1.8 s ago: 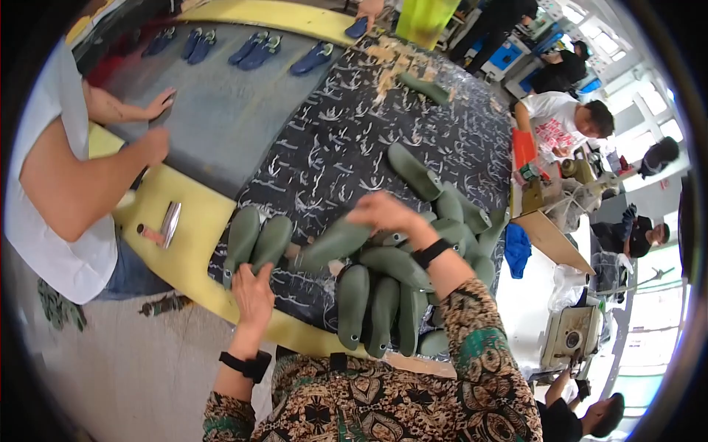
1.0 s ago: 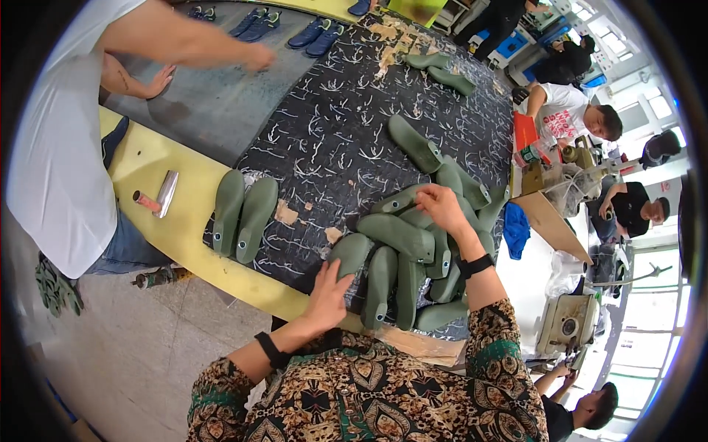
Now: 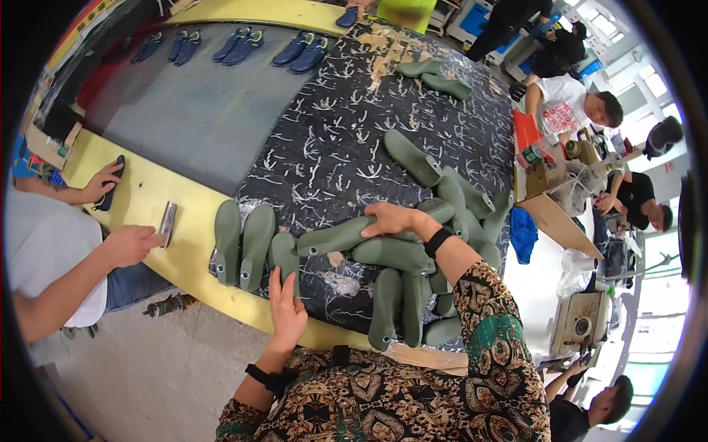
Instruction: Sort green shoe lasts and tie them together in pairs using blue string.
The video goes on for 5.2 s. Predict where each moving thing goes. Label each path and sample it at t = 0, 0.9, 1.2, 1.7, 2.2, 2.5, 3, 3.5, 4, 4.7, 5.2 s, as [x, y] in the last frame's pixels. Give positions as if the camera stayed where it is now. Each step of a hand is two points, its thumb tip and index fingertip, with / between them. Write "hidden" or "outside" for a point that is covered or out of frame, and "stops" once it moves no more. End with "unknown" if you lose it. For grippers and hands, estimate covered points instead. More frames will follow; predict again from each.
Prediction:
green shoe last: [284, 260] [280, 244] [295, 230] [278, 232] stops
green shoe last: [335, 236] [434, 87] stops
green shoe last: [412, 158] [412, 147] [355, 193] [315, 206] [306, 222] [316, 226] [302, 269] [293, 274] [297, 257] [301, 296] [301, 296]
green shoe last: [393, 254] [393, 254] [393, 254] [393, 254] [372, 222] [361, 188] [325, 283] [362, 260] [440, 109] stops
green shoe last: [435, 211] [435, 211] [435, 211] [435, 211] [435, 211] [435, 211] [435, 211] [435, 211] [376, 221] [357, 235] [324, 229]
left hand: [293, 302]/[292, 275] [286, 283]/[288, 262] [300, 263]/[302, 246] [328, 239]/[321, 220] [301, 257]/[309, 236] [311, 260]/[319, 240] [340, 317]/[306, 275] [327, 314]/[311, 280] [318, 300]/[317, 274] [331, 251]/[345, 237] [321, 258]/[307, 249]
right hand: [362, 233]/[366, 220] [413, 162]/[429, 153] [356, 212]/[368, 212] [388, 217]/[388, 213] [386, 234]/[386, 209] [355, 206]/[374, 196] [321, 289]/[322, 272] [392, 237]/[389, 239] [388, 230]/[379, 200] [370, 193]/[343, 205] [404, 212]/[406, 209]

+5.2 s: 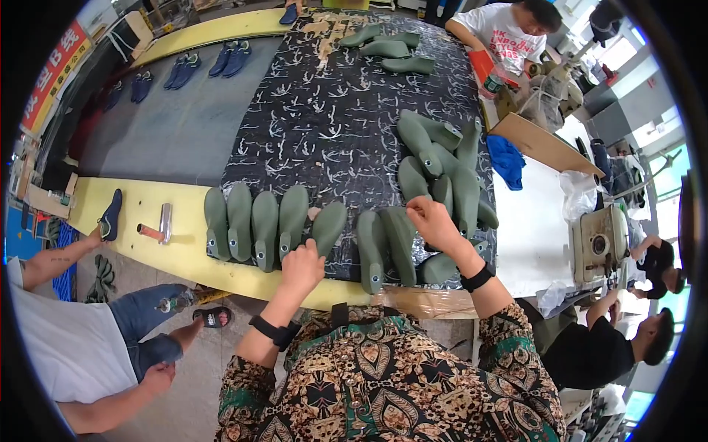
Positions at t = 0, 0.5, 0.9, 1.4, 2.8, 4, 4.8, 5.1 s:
green shoe last: [326, 228] [331, 288] [332, 311] [318, 257] stops
green shoe last: [372, 250] [375, 313] [374, 323] [361, 62] stops
green shoe last: [399, 243] [399, 243] [399, 243] [399, 243] [390, 264] [348, 260] [355, 260] [353, 254]
green shoe last: [413, 180] [413, 180] [413, 180] [413, 180] [407, 206] [378, 236] [408, 60] [408, 60]
green shoe last: [418, 144] [418, 144] [418, 144] [418, 144] [418, 144] [418, 144] [423, 162] [390, 204]
left hand: [323, 258]/[309, 248] [335, 316]/[321, 299] [340, 339]/[324, 323] [324, 288]/[307, 269] [380, 300]/[370, 291] [354, 287]/[353, 274] [353, 283]/[353, 268] [355, 282]/[353, 265]
right hand: [406, 212]/[408, 209] [363, 299]/[365, 277] [368, 293]/[373, 284] [409, 211]/[412, 218] [409, 217]/[420, 206] [385, 198]/[393, 191] [411, 190]/[422, 180] [388, 214]/[398, 205]

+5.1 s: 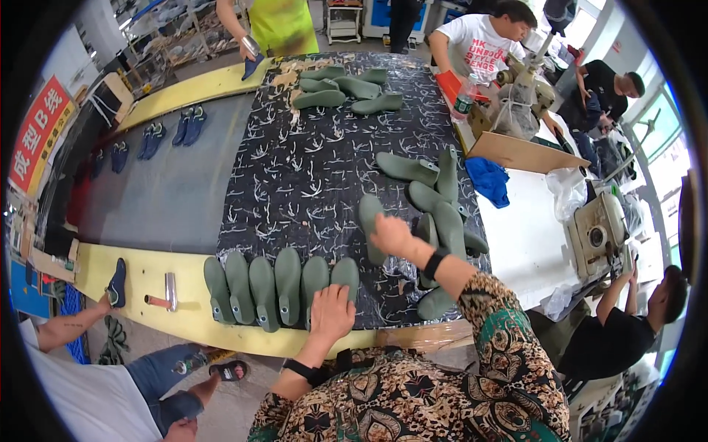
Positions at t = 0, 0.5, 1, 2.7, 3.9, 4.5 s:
green shoe last: [372, 227] [367, 269] [367, 138] [367, 109] hidden hidden
green shoe last: [427, 238] [427, 238] [427, 238] [369, 276] [453, 229] [481, 259]
left hand: [352, 305]/[347, 290] [351, 307]/[349, 293] [348, 305]/[346, 290] [350, 305]/[347, 294] [344, 299]/[342, 286] [421, 305]/[440, 283]
right hand: [373, 236]/[381, 226] [353, 248]/[368, 234] [413, 128]/[412, 132] [354, 249]/[366, 242] [455, 213]/[452, 211] [499, 244]/[500, 246]

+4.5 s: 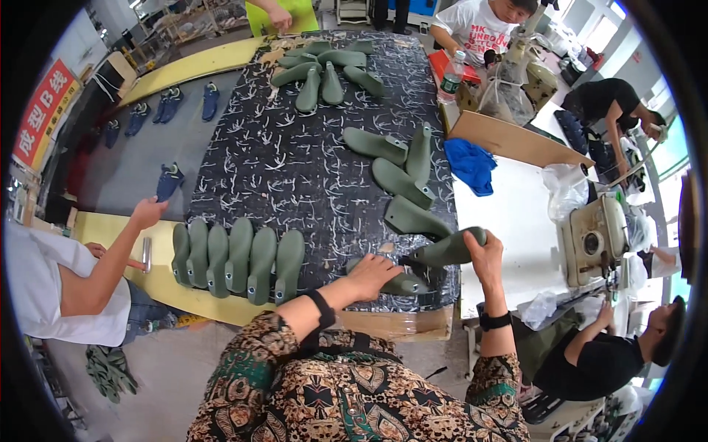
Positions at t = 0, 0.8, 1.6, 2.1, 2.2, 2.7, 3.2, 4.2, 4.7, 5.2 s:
green shoe last: [447, 249] [351, 91] stops
green shoe last: [416, 219] [416, 219] [396, 243] [366, 251] [361, 248] [352, 238] stops
green shoe last: [400, 182] [400, 182] [400, 182] [399, 182] [398, 195] [368, 260] stops
green shoe last: [387, 276] [328, 265] [324, 248] [320, 256] stops
green shoe last: [374, 145] [374, 145] [374, 145] [374, 145] [374, 145] [374, 145] [374, 145] [371, 142] [389, 240] [389, 240]
green shoe last: [419, 154] [419, 154] [419, 154] [419, 154] [419, 154] [419, 154] [420, 162] [411, 256] [421, 251] [419, 254]
left hand: [377, 289]/[400, 269] [345, 307]/[343, 295] [332, 293]/[338, 261] [356, 284]/[361, 259] [354, 282]/[357, 256] [357, 287]/[353, 265] [361, 292]/[355, 273] [364, 287]/[357, 271] [360, 283]/[354, 271] [347, 279]/[350, 268]
right hand: [467, 234]/[471, 237] [338, 144]/[340, 137] [415, 251]/[417, 239] [416, 201]/[423, 191] [410, 216]/[416, 210] [390, 243]/[397, 243] [409, 166]/[430, 165] [385, 156]/[387, 151] [435, 218]/[448, 215] [422, 227]/[425, 228]

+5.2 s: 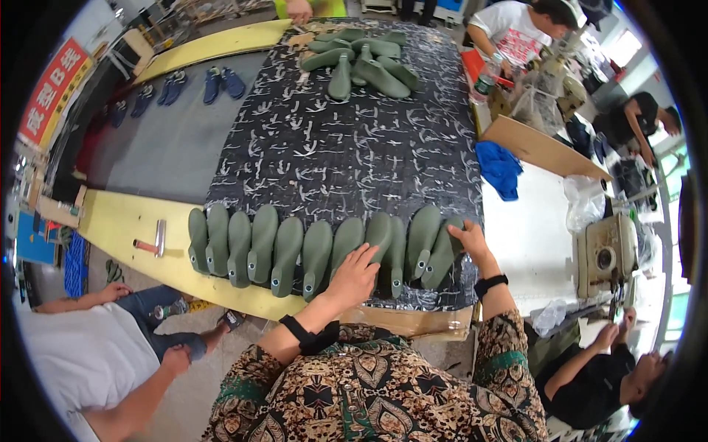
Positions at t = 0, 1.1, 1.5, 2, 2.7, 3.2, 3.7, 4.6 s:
green shoe last: [198, 239] [198, 239] [198, 239] [198, 239] [173, 239] [172, 238] [172, 238] hidden
green shoe last: [218, 239] [218, 239] [218, 239] [219, 233] [192, 230] [189, 235] [189, 235] hidden
green shoe last: [239, 248] [239, 248] [239, 248] [244, 242] [210, 232] [207, 239] [207, 239] hidden
green shoe last: [262, 243] [262, 243] [262, 243] [262, 243] [262, 243] [261, 235] [244, 235] hidden
green shoe last: [287, 255] [287, 255] [287, 255] [287, 255] [287, 255] [287, 243] [266, 239] hidden
green shoe last: [315, 257] [315, 257] [315, 257] [315, 257] [315, 257] [315, 251] [292, 244] hidden
green shoe last: [378, 236] [367, 260] stops
green shoe last: [442, 253] [416, 65] [405, 71] stops
left hand: [374, 276]/[378, 264] [370, 287]/[377, 268] [355, 273]/[356, 255] [252, 265]/[234, 258] [212, 252]/[193, 247] [318, 279]/[294, 265] [281, 261]/[268, 256] [364, 268]/[346, 244]
right hand: [450, 227]/[452, 228] [442, 78]/[432, 79] [433, 220]/[433, 213] [402, 256]/[409, 242] [408, 255]/[413, 242] [403, 252]/[407, 242] [399, 254]/[407, 250] [389, 250]/[397, 246]

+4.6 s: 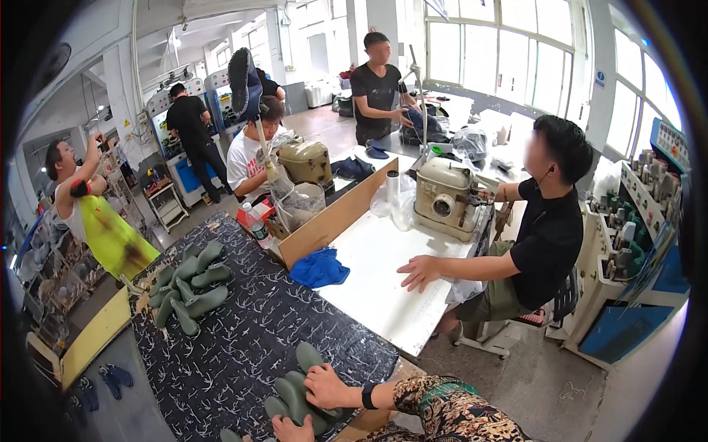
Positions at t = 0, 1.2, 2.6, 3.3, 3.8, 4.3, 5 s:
green shoe last: [279, 413] [261, 425] stops
green shoe last: [314, 366] [291, 396] [299, 402] stops
left hand: [309, 418]/[284, 416] [277, 437]/[262, 441] stops
right hand: [308, 394]/[310, 387] [293, 423]/[284, 416] [332, 405]/[322, 390] stops

